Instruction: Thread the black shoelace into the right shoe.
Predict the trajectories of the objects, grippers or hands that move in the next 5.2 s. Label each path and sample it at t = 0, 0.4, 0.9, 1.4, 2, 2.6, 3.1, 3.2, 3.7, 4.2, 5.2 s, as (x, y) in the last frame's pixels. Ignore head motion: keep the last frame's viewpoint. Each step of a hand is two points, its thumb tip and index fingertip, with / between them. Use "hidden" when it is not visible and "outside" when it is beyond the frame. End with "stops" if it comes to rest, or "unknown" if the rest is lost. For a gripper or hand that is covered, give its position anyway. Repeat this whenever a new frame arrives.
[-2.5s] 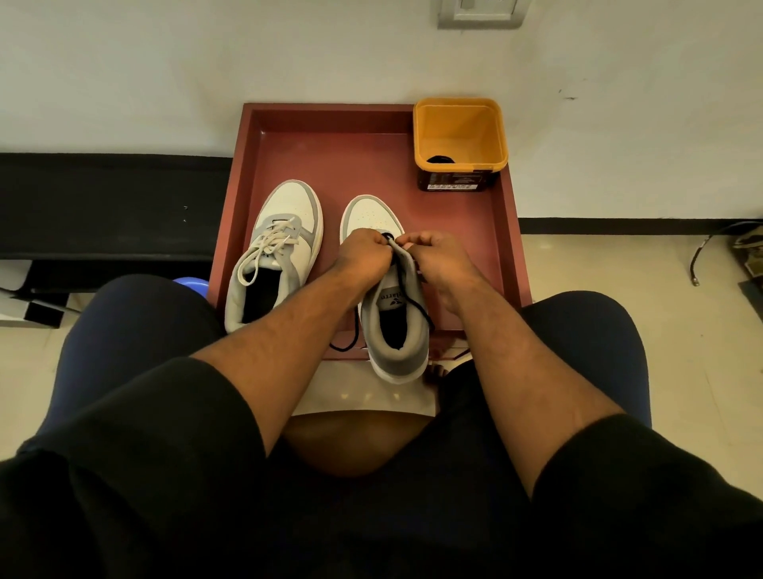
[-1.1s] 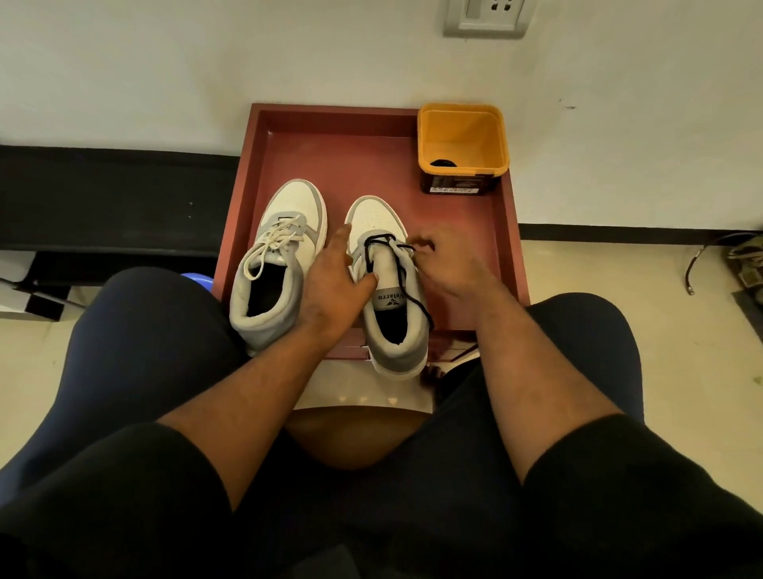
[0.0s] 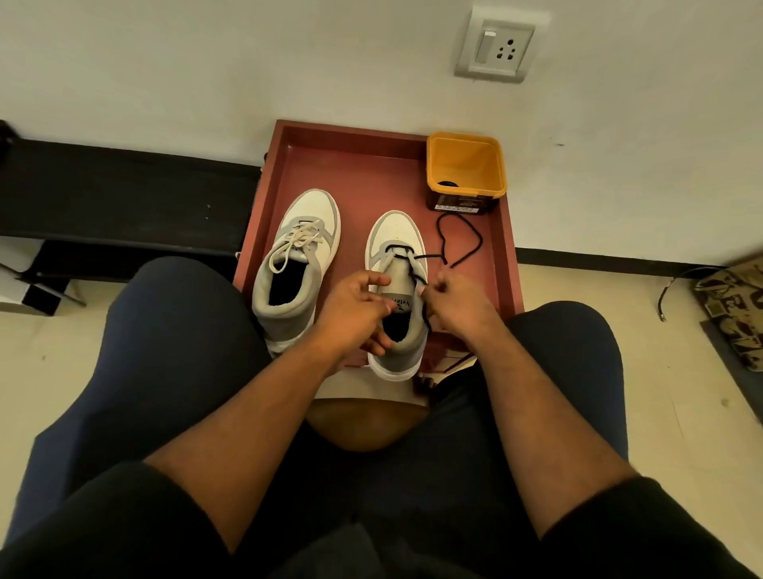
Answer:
black shoelace: (417, 260) (405, 261) (413, 263) (408, 266) (400, 257) (413, 252) (393, 249) (392, 249) (395, 247) (390, 248) (386, 250)
left hand: (388, 306)/(390, 282) (407, 299)/(412, 304) (364, 271)/(360, 279) (369, 277)/(374, 279) (366, 280)/(367, 276) (397, 263)/(381, 249) (377, 268)/(393, 263) (379, 268)/(394, 259) (386, 271)/(395, 255) (373, 248)/(379, 250) (367, 256)/(378, 229)
right hand: (420, 287)/(426, 296) (432, 267)/(427, 230) (468, 262)/(481, 226) (408, 294)/(411, 241) (387, 278)/(383, 275) (420, 253)/(410, 249) (396, 249)/(392, 252) (396, 249)/(390, 254) (393, 249)/(385, 257) (391, 249)/(384, 255) (386, 255)/(387, 235)

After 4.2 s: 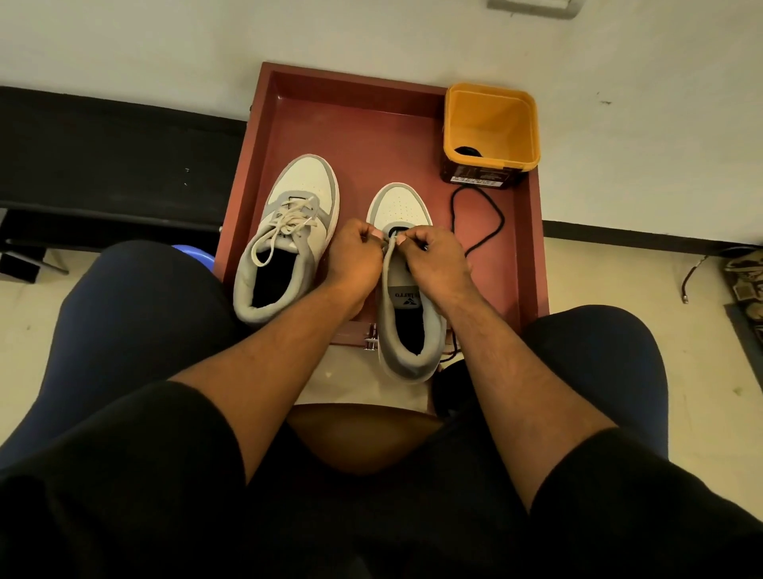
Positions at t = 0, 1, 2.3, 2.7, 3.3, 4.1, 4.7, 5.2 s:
white and grey sneaker with black lace: (404, 285) (406, 295) (397, 294) (392, 301) stops
black shoelace: (397, 235) (393, 243) (397, 246) (388, 245) (379, 285) (390, 272) stops
left hand: (376, 234)/(383, 237) (368, 249)/(383, 215) (366, 258)/(375, 255) (337, 240)/(347, 247) (396, 257)/(412, 237) (363, 283)/(369, 266) (361, 291)/(374, 264) (380, 298)/(394, 283)
right hand: (398, 236)/(390, 242) (392, 251)/(394, 225) (425, 259)/(414, 251) (423, 253)/(413, 258) (424, 265)/(392, 260) (402, 304)/(402, 294) (408, 307)/(409, 295) (399, 293)/(396, 291)

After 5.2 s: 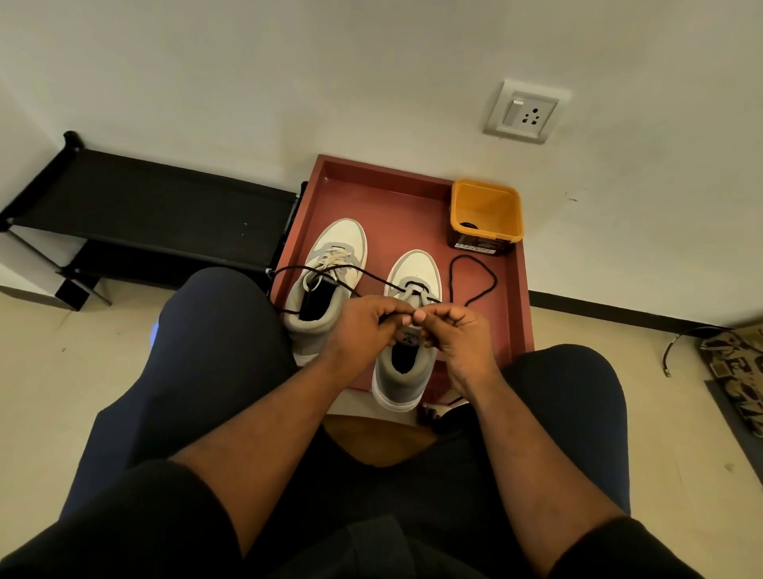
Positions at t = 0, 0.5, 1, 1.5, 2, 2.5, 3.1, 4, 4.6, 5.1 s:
white and grey sneaker with black lace: (408, 334) (401, 336) (399, 337) (398, 335) (396, 337) stops
black shoelace: (409, 295) (405, 296) (406, 294) (402, 292) (397, 290) (394, 291) (392, 291) (356, 276) (394, 290) (411, 297)
left hand: (402, 317)/(413, 307) (397, 300)/(399, 299) (399, 298)/(402, 298) (399, 306)/(406, 311) (399, 301)/(401, 314) (397, 299)/(401, 309) (397, 302)/(402, 304) (395, 290)/(396, 290) (393, 298)/(402, 305) (391, 305)/(402, 282)
right hand: (418, 313)/(415, 311) (423, 313)/(410, 314) (418, 312)/(405, 307) (416, 307)/(404, 301) (413, 307)/(402, 300) (411, 308)/(402, 301) (413, 306)/(404, 302) (418, 310)/(402, 299) (410, 307)/(402, 300) (444, 285)/(443, 280)

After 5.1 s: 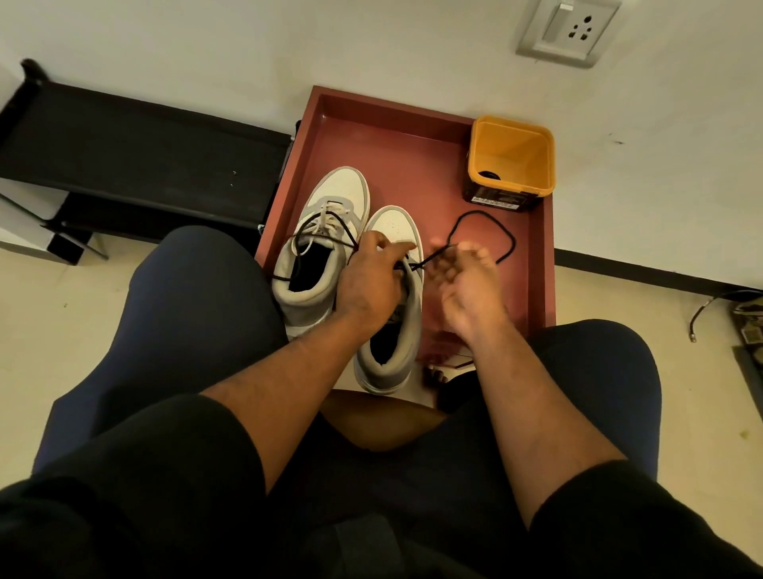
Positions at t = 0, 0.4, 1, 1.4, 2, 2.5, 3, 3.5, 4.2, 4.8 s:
black shoelace: (417, 264) (415, 271) (415, 275) (454, 260) (419, 276) (428, 277) (413, 272) (407, 259) (405, 257) (392, 264)
left hand: (394, 272)/(409, 246) (395, 267)/(406, 255) (394, 266)/(403, 253) (392, 266)/(401, 254) (394, 266)/(401, 252) (396, 267)/(395, 246) (379, 271)/(372, 289) (374, 273)/(391, 270) (385, 266)/(397, 266) (278, 191)/(283, 179)
right hand: (457, 251)/(457, 245) (417, 281)/(413, 279) (417, 282)/(410, 274) (566, 243)/(552, 239) (424, 286)/(422, 276) (492, 297)/(478, 280) (450, 257)/(442, 252) (406, 267)/(402, 269) (403, 262)/(402, 283) (408, 285)/(402, 265)

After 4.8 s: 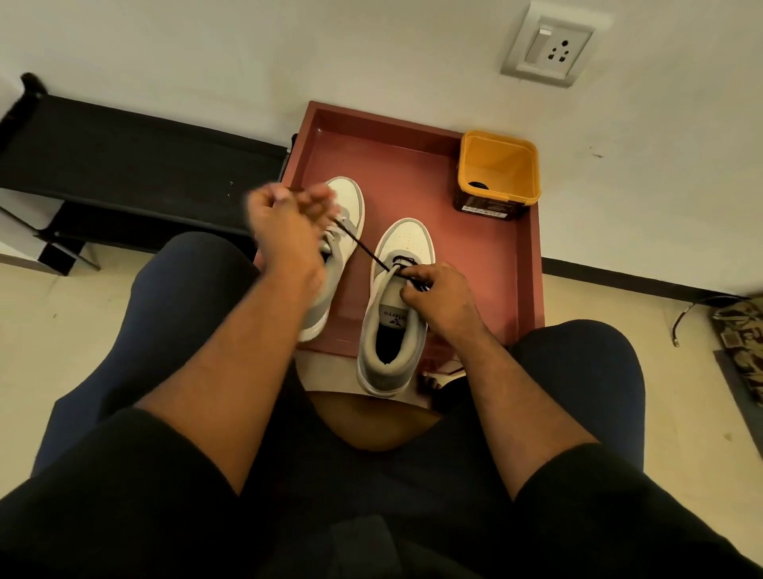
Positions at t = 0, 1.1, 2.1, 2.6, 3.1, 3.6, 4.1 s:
white and grey sneaker with black lace: (396, 307) (401, 314) (401, 314) (401, 314) (406, 314) (412, 313) (406, 311)
black shoelace: (389, 266) (393, 270) (397, 264) (412, 266) (363, 250) (368, 255) (370, 258)
left hand: (280, 197)/(285, 186) (384, 236)/(396, 229) (381, 244)/(379, 252) (405, 271)/(408, 264) (415, 282)/(420, 277) (423, 277)/(427, 274) (422, 283)/(421, 270)
right hand: (404, 288)/(397, 269) (417, 276)/(431, 255) (439, 283)/(442, 274) (434, 269)/(438, 258) (422, 286)/(415, 289) (432, 289)/(427, 285) (434, 281)/(429, 280)

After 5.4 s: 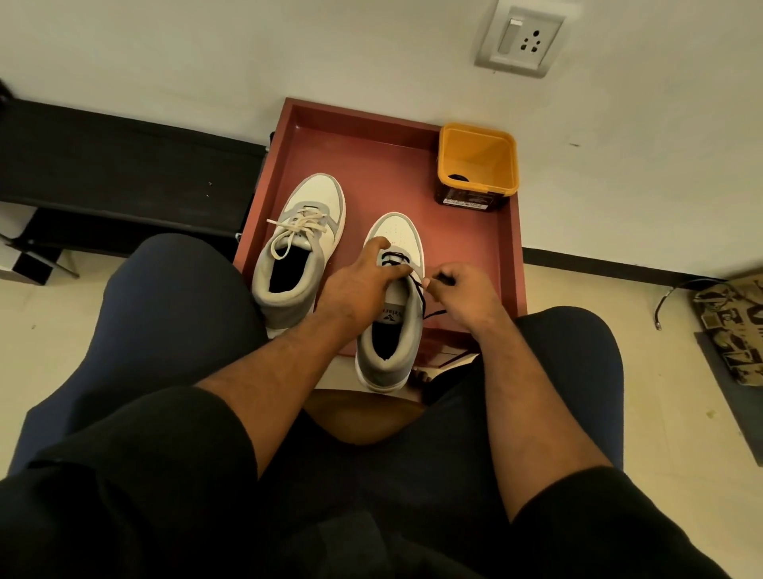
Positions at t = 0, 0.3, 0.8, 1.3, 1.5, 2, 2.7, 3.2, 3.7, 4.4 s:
white and grey sneaker with black lace: (391, 303) (382, 291) (375, 293) stops
black shoelace: (414, 277) (413, 278) (399, 279) (396, 272) (396, 272) (402, 265) (402, 270) (377, 258) stops
left hand: (384, 287)/(410, 264) (363, 274)/(392, 254) (359, 264)/(377, 237) (360, 263)/(373, 232) (361, 263)/(374, 233) (378, 261)/(374, 230) (380, 279)/(376, 292) (380, 269)/(379, 279) (370, 271)/(369, 278) (373, 278)/(356, 258)
right hand: (424, 278)/(423, 290) (442, 297)/(448, 289) (419, 332)/(419, 296) (425, 296)/(410, 282) (409, 301)/(405, 290) (443, 262)/(436, 252) (422, 274)/(429, 219) (382, 283)/(375, 269) (382, 279)/(374, 263) (398, 260)/(398, 250)

